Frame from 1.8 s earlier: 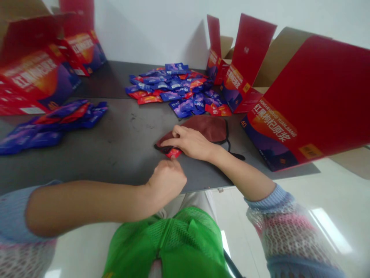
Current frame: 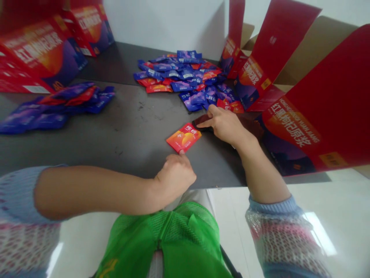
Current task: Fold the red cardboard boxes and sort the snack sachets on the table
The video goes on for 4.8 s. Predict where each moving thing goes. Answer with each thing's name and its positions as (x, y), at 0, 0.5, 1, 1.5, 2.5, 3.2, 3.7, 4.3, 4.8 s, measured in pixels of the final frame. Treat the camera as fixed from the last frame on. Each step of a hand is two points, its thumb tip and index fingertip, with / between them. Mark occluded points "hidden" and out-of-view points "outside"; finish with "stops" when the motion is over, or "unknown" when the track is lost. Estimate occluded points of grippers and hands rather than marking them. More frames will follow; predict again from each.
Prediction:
brown cloth with black trim: (234, 125) (212, 127) (239, 129) (219, 130) (218, 131) (239, 128) (206, 124) (229, 124) (222, 125)
red-orange sachet: (184, 138) (180, 145) (184, 138) (179, 146) (175, 145) (182, 137) (181, 149) (181, 137) (179, 140)
left hand: (180, 164)/(181, 156) (181, 162)/(178, 162) (179, 162)/(178, 156) (179, 163)/(176, 163) (180, 163)/(177, 163) (179, 162)/(178, 160) (180, 164)/(176, 166) (179, 163)/(179, 156) (180, 164)/(179, 161)
right hand: (208, 123)/(199, 124) (186, 133)/(177, 129) (209, 122)/(202, 119) (190, 137)/(178, 137) (188, 134)/(172, 136) (209, 119)/(197, 116) (178, 143)/(167, 141) (204, 120)/(189, 119) (193, 128)/(180, 126)

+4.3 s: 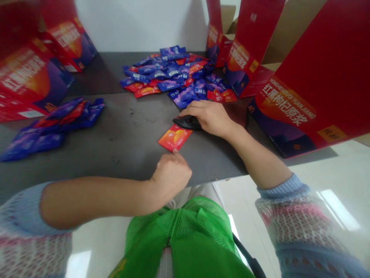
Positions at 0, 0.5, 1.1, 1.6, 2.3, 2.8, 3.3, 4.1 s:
brown cloth with black trim: (220, 115) (214, 118) (213, 121) (232, 114) (208, 126) (232, 115) (198, 121) (232, 115)
red-orange sachet: (175, 137) (172, 139) (172, 142) (174, 135) (169, 136) (175, 136) (179, 135) (184, 133)
left hand: (176, 162)/(176, 155) (177, 163)/(177, 161) (178, 161)/(176, 158) (177, 162)/(176, 157) (177, 164)/(177, 167) (177, 161)/(176, 158) (178, 162)/(176, 163) (173, 141)/(171, 127)
right hand: (195, 115)/(180, 117) (186, 125)/(173, 126) (188, 125)/(171, 127) (204, 119)/(190, 122) (184, 142)/(169, 151) (205, 118)/(192, 118) (171, 145)/(161, 146) (196, 116)/(186, 119)

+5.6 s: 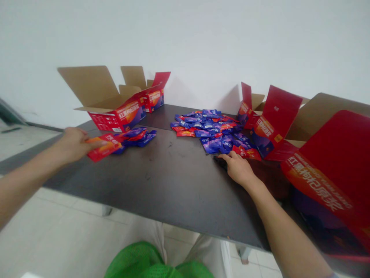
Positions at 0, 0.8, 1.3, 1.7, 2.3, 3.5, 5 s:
brown cloth with black trim: (261, 174) (260, 174) (260, 175) (258, 174) (256, 175) (236, 165) (246, 171)
red-orange sachet: (104, 147) (103, 142) (112, 142) (124, 143) stops
left hand: (106, 144)/(88, 144) (107, 139)/(101, 145) (132, 135)/(138, 135) (194, 133)/(196, 131) (192, 140)/(193, 140) (200, 189)/(204, 181) (198, 193)/(204, 181)
right hand: (230, 164)/(219, 157) (230, 163)/(219, 157) (229, 165)/(218, 157) (228, 168)/(218, 158) (223, 166)/(219, 154) (210, 160)/(204, 154) (217, 158)/(212, 156)

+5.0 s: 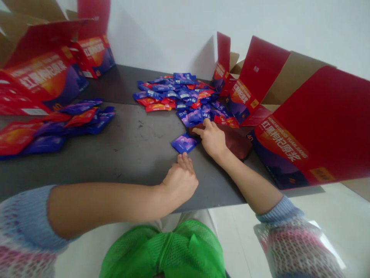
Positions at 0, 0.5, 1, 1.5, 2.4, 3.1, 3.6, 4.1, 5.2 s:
brown cloth with black trim: (228, 141) (224, 143) (216, 138) (233, 138) (230, 136) (213, 140) (229, 138) (230, 145) (223, 136)
blue-purple sachet: (184, 144) (182, 145) (181, 148) (186, 145) (185, 144) (177, 150) (184, 145) stops
left hand: (185, 173)/(189, 159) (184, 171)/(188, 159) (186, 172)/(188, 160) (185, 173)/(187, 161) stops
right hand: (199, 133)/(193, 131) (204, 136)/(188, 134) (195, 139)/(182, 138) (211, 130)/(200, 125) (212, 140)/(198, 145) (190, 146)/(178, 146) (213, 133)/(196, 127) (199, 138)/(190, 137) (197, 134)/(191, 134)

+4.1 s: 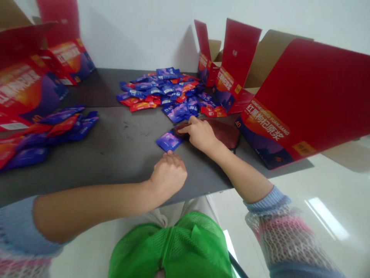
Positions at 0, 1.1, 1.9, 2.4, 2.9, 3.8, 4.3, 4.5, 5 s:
brown cloth with black trim: (217, 133) (209, 125) (199, 130) (223, 128) (197, 134) (199, 131) (216, 127) (224, 128) (203, 126)
blue-purple sachet: (170, 141) (169, 140) (166, 146) (172, 139) (163, 138) (162, 143) (170, 134) (173, 129) (164, 130)
left hand: (173, 164)/(174, 155) (175, 164)/(174, 156) (173, 166)/(175, 155) (174, 166)/(175, 155) (174, 166)/(174, 163) (175, 165)/(175, 155) (165, 157)/(164, 143) (164, 149)/(163, 136) (173, 150)/(172, 140)
right hand: (186, 130)/(177, 131) (183, 126)/(178, 127) (172, 136)/(164, 138) (196, 116)/(189, 114) (176, 148)/(165, 152) (172, 139)/(163, 139) (184, 127)/(180, 127) (192, 121)/(191, 122) (178, 132)/(169, 130)

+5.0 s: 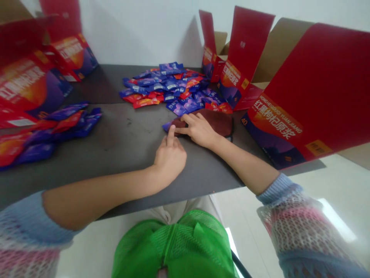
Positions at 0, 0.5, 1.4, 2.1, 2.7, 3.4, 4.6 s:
brown cloth with black trim: (208, 124) (219, 126) (224, 124) (224, 125) (212, 126) (212, 126) (229, 126)
blue-purple sachet: (168, 127) (174, 122) (178, 132) (179, 133) (171, 132) (173, 135) (140, 126)
left hand: (177, 148)/(176, 138) (178, 146)/(176, 126) (169, 148)/(169, 143) (170, 148)/(170, 144) (172, 142)/(171, 145) (171, 145)/(171, 145) (131, 127)/(124, 126)
right hand: (182, 130)/(173, 128) (192, 123)/(182, 121) (195, 120)/(189, 116) (196, 120)/(186, 120) (189, 132)/(177, 136) (191, 128)/(179, 129) (206, 125)/(190, 122)

